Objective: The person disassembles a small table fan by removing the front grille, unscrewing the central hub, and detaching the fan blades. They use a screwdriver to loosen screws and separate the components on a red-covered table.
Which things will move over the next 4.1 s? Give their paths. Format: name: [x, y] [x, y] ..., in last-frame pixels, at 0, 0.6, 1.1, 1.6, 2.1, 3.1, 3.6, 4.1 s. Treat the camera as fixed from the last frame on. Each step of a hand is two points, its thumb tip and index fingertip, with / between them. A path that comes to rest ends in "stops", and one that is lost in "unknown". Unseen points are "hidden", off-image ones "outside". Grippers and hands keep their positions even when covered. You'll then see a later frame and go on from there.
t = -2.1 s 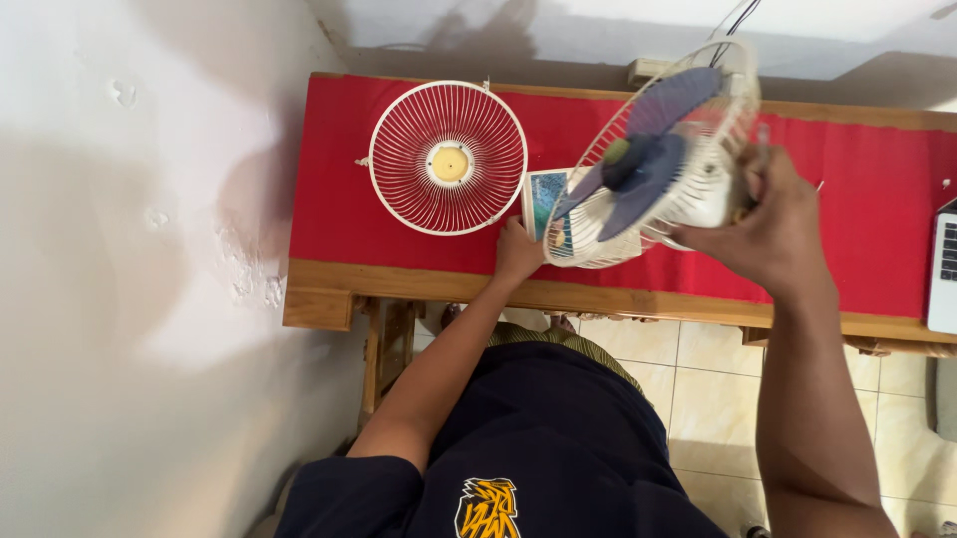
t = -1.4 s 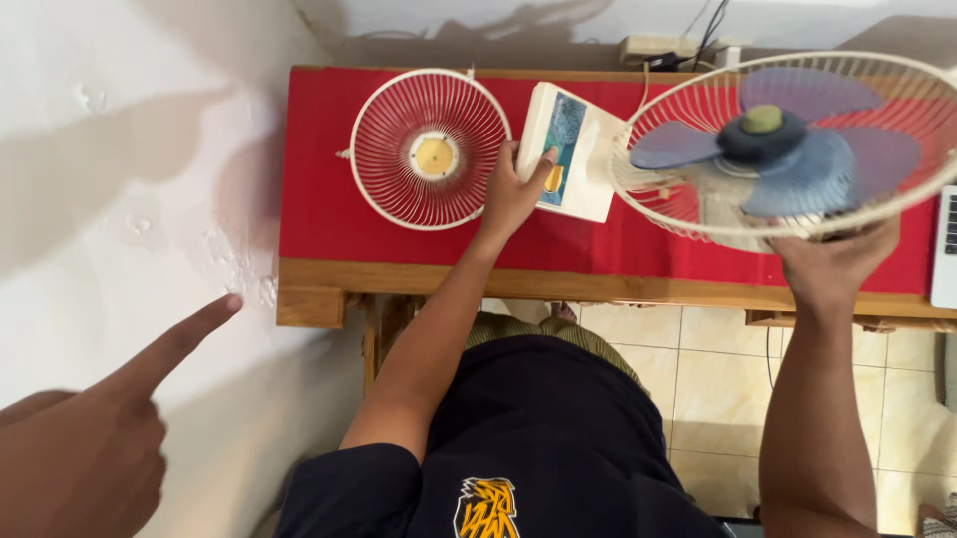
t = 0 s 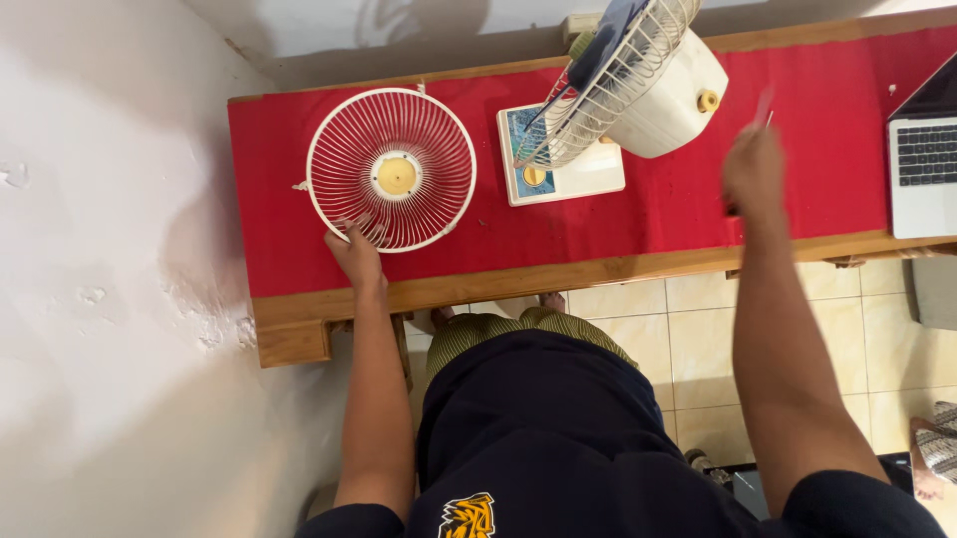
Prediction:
round white front grille with yellow hub: [393, 172] [416, 183] [405, 180] [399, 167] [395, 162] [397, 158] [400, 166] [412, 175]
black and orange screwdriver: [739, 142] [739, 142] [655, 241] [451, 237] [447, 231] [451, 231] [458, 233] [447, 229]
black and orange screwdriver: [745, 167] [673, 189] stops
left hand: [348, 222]/[345, 217] [353, 216]/[366, 200] [345, 219]/[357, 188] [336, 226]/[339, 188] [330, 228]/[339, 195] [344, 234]/[343, 208] [367, 233]/[346, 191] [369, 234]/[356, 192]
right hand: [748, 129]/[739, 152] [722, 148]/[772, 144] [671, 248]/[672, 246] [482, 243]/[470, 211] [482, 238]/[470, 207] [479, 235]/[478, 213] [487, 219]/[482, 238] [509, 242]/[466, 213]

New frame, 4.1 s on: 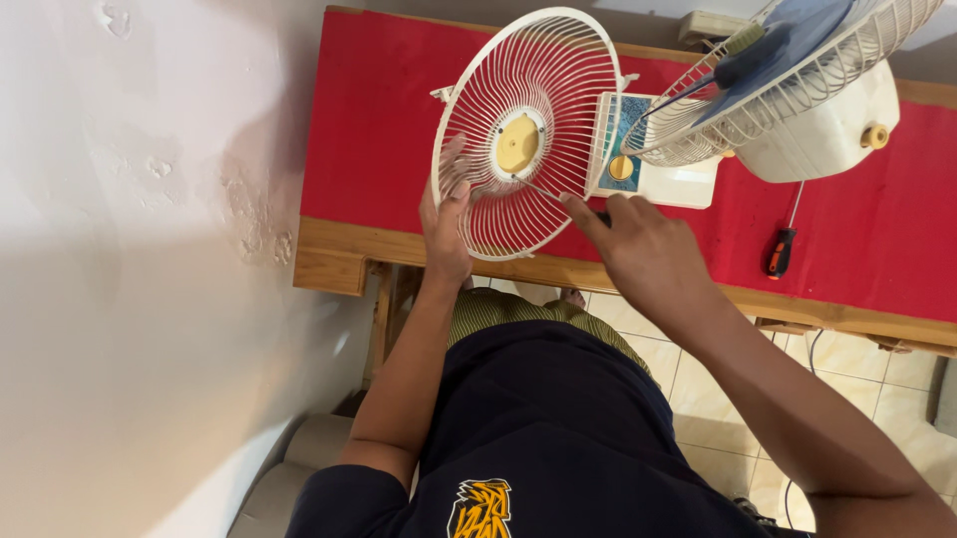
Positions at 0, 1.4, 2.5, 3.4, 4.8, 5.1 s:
round white front grille with yellow hub: [519, 140] [518, 156] [541, 152] [545, 150] stops
black and orange screwdriver: [573, 206] [564, 200] [576, 188] [585, 188] [602, 186] [658, 209]
left hand: [462, 187]/[458, 141] [453, 194]/[476, 171] [477, 179]/[503, 159] [483, 177]/[510, 159] [489, 180]/[515, 159] [491, 182]/[513, 160]
right hand: [605, 238]/[574, 196] [561, 211]/[570, 192] [591, 199]/[598, 178] [600, 203]/[629, 174] [630, 190]/[647, 176] [660, 208]/[649, 198]

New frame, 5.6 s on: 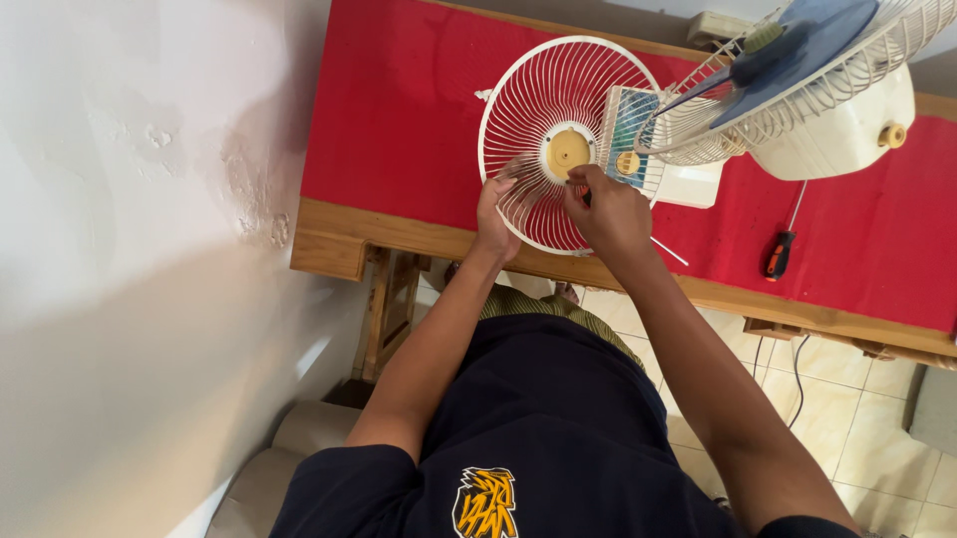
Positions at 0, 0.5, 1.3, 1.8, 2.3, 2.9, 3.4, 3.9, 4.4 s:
round white front grille with yellow hub: [568, 149] [571, 153] [571, 154] [560, 155] [559, 155] [556, 157] [551, 162] [544, 165] [527, 160]
black and orange screwdriver: [636, 227] [632, 225] [602, 194] [730, 248] [788, 288] [814, 280] [706, 225] [602, 175] [606, 176]
small metal screw: [565, 181] [569, 173] [567, 174] [695, 211] [839, 219] [831, 218] stops
left hand: [508, 177]/[530, 156] [507, 179]/[530, 160] [505, 180]/[532, 159] [494, 182]/[519, 163] [490, 180]/[520, 162] [485, 181]/[515, 164] [479, 187]/[510, 167] [478, 191]/[507, 172] [462, 183]/[488, 167]
right hand: [568, 190]/[576, 173] [571, 186]/[575, 168] [571, 185]/[570, 172] [691, 220]/[703, 213] [823, 225]/[836, 224] [875, 226]/[872, 246] [718, 236]/[767, 216] [605, 185]/[636, 170] [614, 181]/[643, 167]

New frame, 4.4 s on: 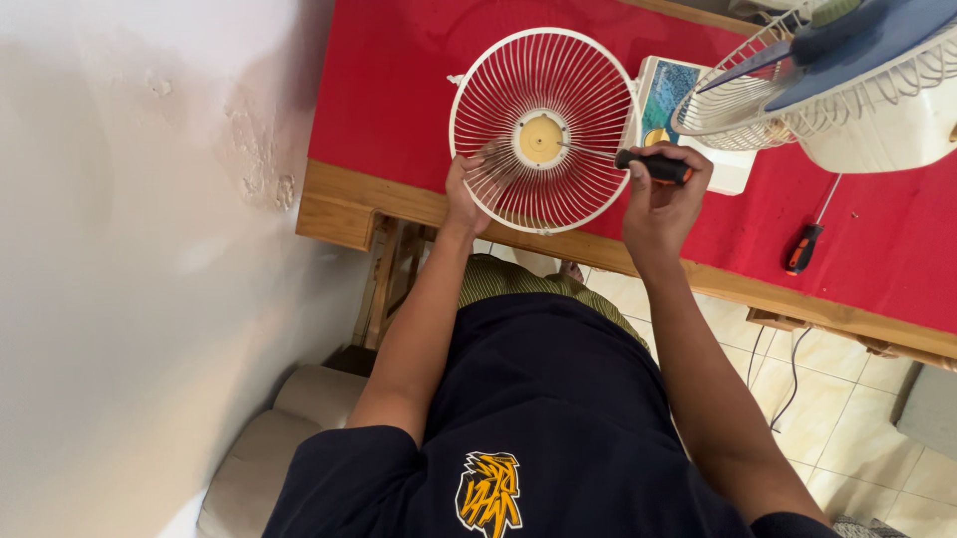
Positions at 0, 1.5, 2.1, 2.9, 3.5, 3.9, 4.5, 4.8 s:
white table fan with blue blades: [822, 97] [853, 127] [858, 120] [841, 115] stops
round white front grille with yellow hub: [541, 136] [563, 137] stops
black and orange screwdriver: [627, 158] [759, 222] [765, 230] [641, 156] [607, 124] [606, 122] [587, 107] [587, 106]
left hand: [472, 157]/[500, 142] [493, 143]/[519, 134] [496, 143]/[524, 129] [499, 146]/[526, 136] [499, 143]/[527, 133] [500, 143]/[528, 133] [500, 135]/[527, 129] [484, 111]/[516, 119]
right hand: [634, 165]/[668, 151] [802, 129]/[848, 114] [781, 136]/[828, 116] [650, 155]/[689, 143] [607, 117]/[637, 109] [604, 115]/[635, 103] [573, 98]/[603, 78] [582, 88]/[601, 74]

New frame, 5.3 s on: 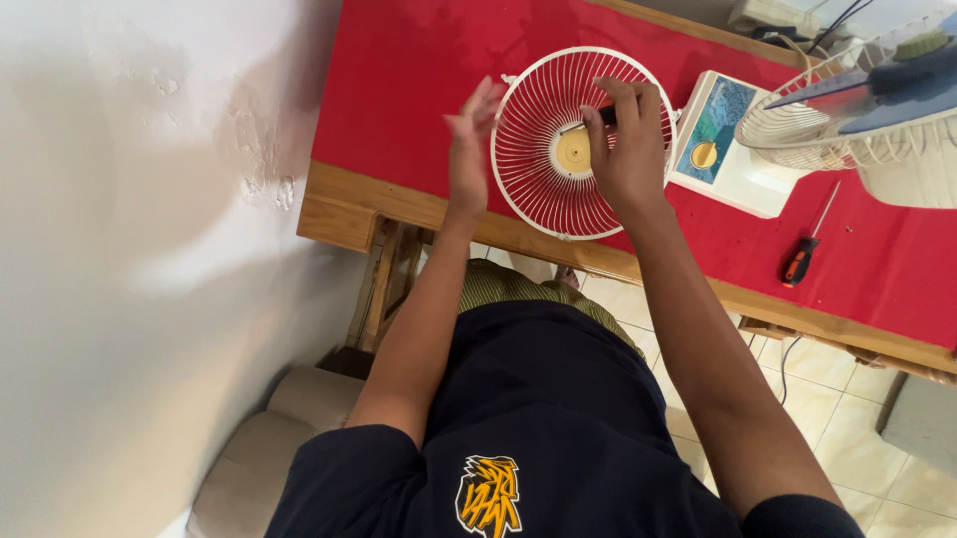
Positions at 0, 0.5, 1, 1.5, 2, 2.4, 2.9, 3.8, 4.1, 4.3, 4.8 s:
left hand: [451, 125]/[488, 86] [559, 140]/[540, 98] [533, 125]/[539, 102] [546, 145]/[545, 120] [538, 136]/[537, 116] stops

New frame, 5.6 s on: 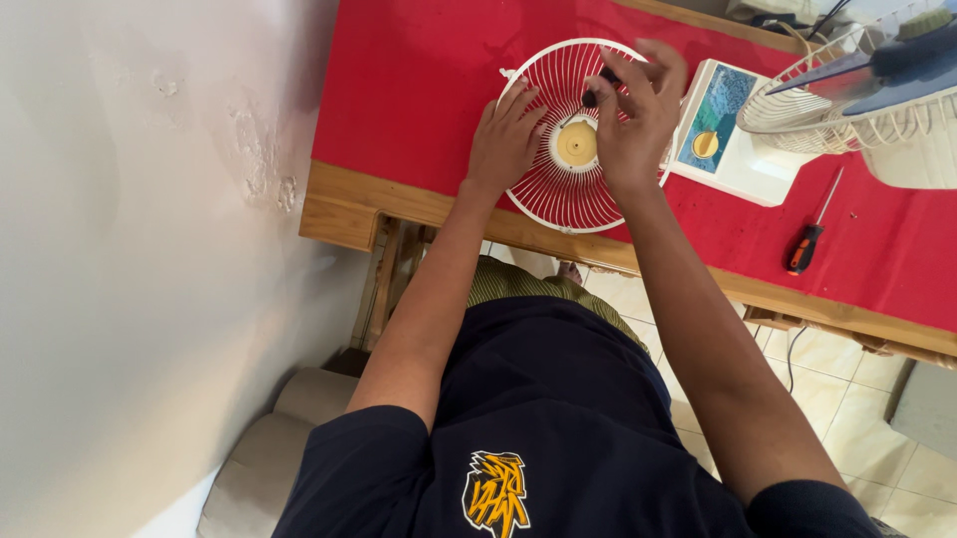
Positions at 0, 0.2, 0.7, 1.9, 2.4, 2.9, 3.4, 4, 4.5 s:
black and orange screwdriver: [595, 94] [600, 92] [584, 138] [585, 126] [715, 267] [707, 295] [744, 292] [830, 279] [811, 284]
small metal screw: hidden hidden [563, 126] [563, 123] [694, 197] [701, 224] [766, 218] [876, 234] [854, 232]
right hand: [596, 79]/[605, 52] [613, 75]/[624, 33] [562, 128]/[576, 111] [565, 130]/[570, 118] [704, 206]/[698, 200] [712, 232]/[705, 226] [777, 224]/[769, 220] [877, 231]/[872, 244] [860, 229]/[859, 235]

